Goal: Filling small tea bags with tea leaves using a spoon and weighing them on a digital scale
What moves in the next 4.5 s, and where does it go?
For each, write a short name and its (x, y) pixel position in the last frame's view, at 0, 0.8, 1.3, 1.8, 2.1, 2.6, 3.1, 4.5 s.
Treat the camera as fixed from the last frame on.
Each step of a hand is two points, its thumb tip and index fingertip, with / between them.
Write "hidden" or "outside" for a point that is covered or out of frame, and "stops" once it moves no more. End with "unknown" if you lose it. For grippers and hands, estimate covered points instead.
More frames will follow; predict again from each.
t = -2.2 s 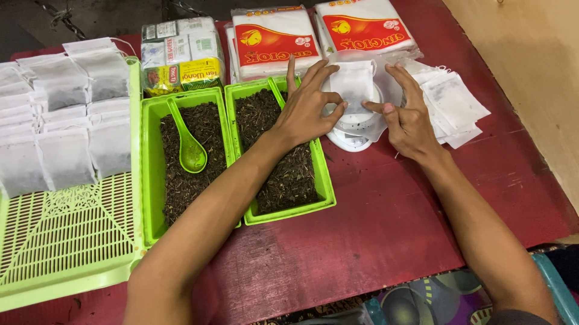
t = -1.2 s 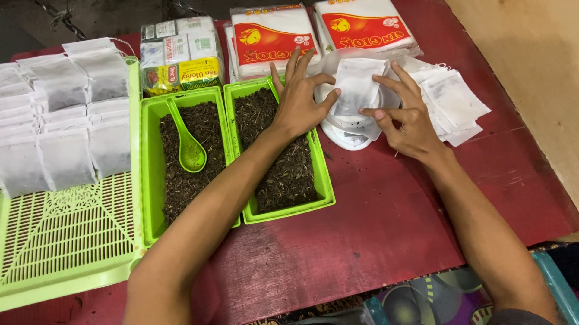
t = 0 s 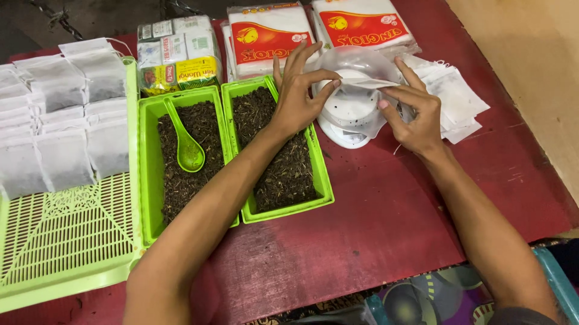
white filled tea bag: (365, 84) (365, 91) (364, 91) (371, 97) (369, 97) (378, 84) (380, 84) (369, 95)
left hand: (340, 85)/(340, 79) (336, 98)/(341, 89) (344, 98)/(341, 93) (349, 100)/(349, 94) (348, 98)/(349, 87) (361, 80)/(359, 87) (365, 79)/(361, 87) (356, 103)/(352, 95)
right hand: (379, 100)/(378, 92) (382, 97)/(381, 101) (389, 97)/(388, 82) (383, 92)/(384, 79) (382, 94)/(382, 92) (395, 85)/(385, 90) (397, 78)/(391, 64) (384, 90)/(378, 97)

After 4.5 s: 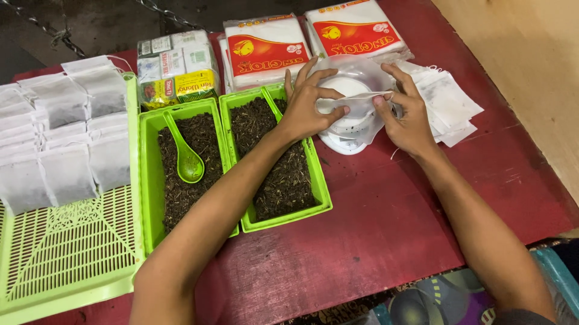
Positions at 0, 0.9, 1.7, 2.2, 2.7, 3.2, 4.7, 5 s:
white filled tea bag: (362, 102) (361, 92) (354, 90) (355, 96) (355, 102) (354, 109) (358, 100) (360, 97)
left hand: (350, 111)/(346, 102) (350, 101)/(345, 96) (341, 97)/(340, 91) (341, 104)/(342, 95) (341, 110)/(346, 97) (343, 112)/(345, 101) (334, 107)/(333, 101) (334, 108)/(333, 102)
right hand: (376, 97)/(371, 104) (371, 100)/(385, 80) (375, 102)/(378, 92) (365, 111)/(367, 109) (365, 114)/(362, 114) (366, 116)/(360, 108) (370, 108)/(365, 106) (371, 109)/(365, 105)

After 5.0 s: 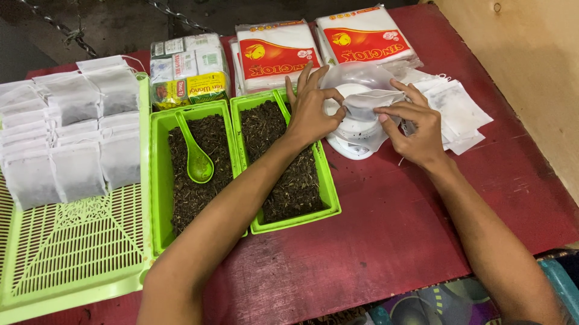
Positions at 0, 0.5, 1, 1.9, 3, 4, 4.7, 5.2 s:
left hand: (343, 113)/(343, 107) (351, 115)/(347, 107) stops
right hand: (381, 115)/(375, 112) (378, 116)/(373, 109) (375, 118)/(372, 112) (373, 121)/(369, 115) (374, 120)/(372, 112) (376, 120)/(375, 110) (385, 109)/(404, 104) (394, 103)/(396, 91)

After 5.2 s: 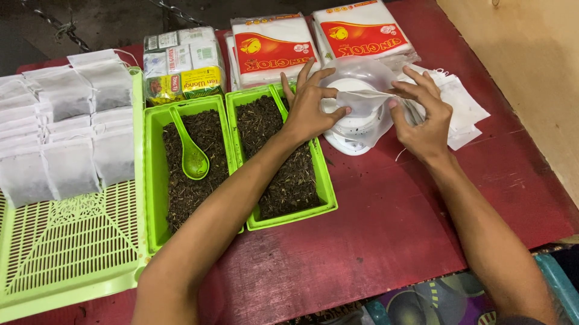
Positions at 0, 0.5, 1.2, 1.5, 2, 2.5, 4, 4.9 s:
white filled tea bag: (363, 101) (367, 99) (368, 100) (370, 100) (367, 101) (370, 106) (373, 93) (365, 89)
left hand: (350, 112)/(342, 104) (357, 98)/(355, 91) (356, 99)/(352, 95) (356, 99)/(353, 95) (347, 115)/(345, 107) (351, 115)/(348, 107) (354, 107)/(349, 106) (348, 102)/(342, 104)
right hand: (391, 98)/(393, 85) (384, 101)/(382, 98) (393, 99)/(392, 97) (398, 97)/(394, 97) (390, 102)/(392, 93) (378, 106)/(379, 93) (371, 112)/(377, 109) (399, 89)/(389, 94)

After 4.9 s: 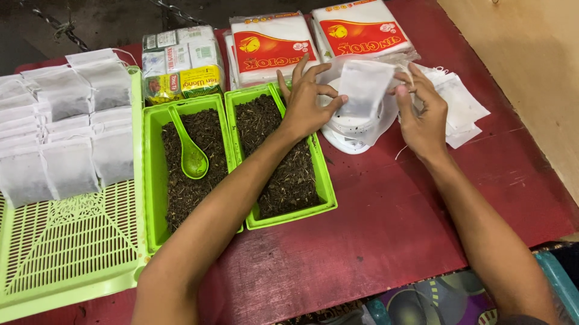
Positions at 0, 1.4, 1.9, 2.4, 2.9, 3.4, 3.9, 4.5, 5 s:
white filled tea bag: (365, 88) (354, 86) (348, 87) (348, 88) (352, 89) (356, 92) (366, 83) (361, 62) (355, 67)
translucent plastic weighing bowl: (357, 97) (357, 97) (357, 97) (357, 97) (357, 97) (357, 97) (359, 98) (366, 83) (359, 94)
left hand: (347, 101)/(342, 102) (352, 90)/(345, 106) (348, 87)/(347, 106) (348, 87)/(343, 108) (341, 98)/(335, 97) (339, 106)/(340, 103) (345, 89)/(341, 83) (336, 73)/(336, 68) (334, 78)/(333, 71)
right hand: (398, 87)/(388, 92) (379, 104)/(364, 99) (377, 105)/(364, 99) (377, 104)/(362, 100) (372, 108)/(363, 105) (370, 112)/(361, 104) (394, 103)/(393, 73) (404, 82)/(402, 66) (393, 91)/(388, 74)

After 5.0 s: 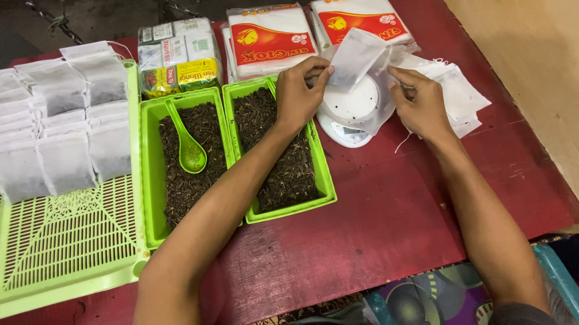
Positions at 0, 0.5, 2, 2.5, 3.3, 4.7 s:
white filled tea bag: (355, 60) (363, 70) (358, 73) (356, 73) (354, 77) (349, 79)
left hand: (333, 70)/(332, 64) (339, 80)/(335, 77) (349, 83)/(336, 90) (340, 82)/(334, 84) (339, 82)/(332, 88) (318, 62)/(317, 46)
right hand: (393, 84)/(387, 67) (379, 91)/(382, 76) (354, 80)/(369, 36) (364, 78)/(383, 82) (369, 72)/(377, 76) (386, 59)/(382, 51)

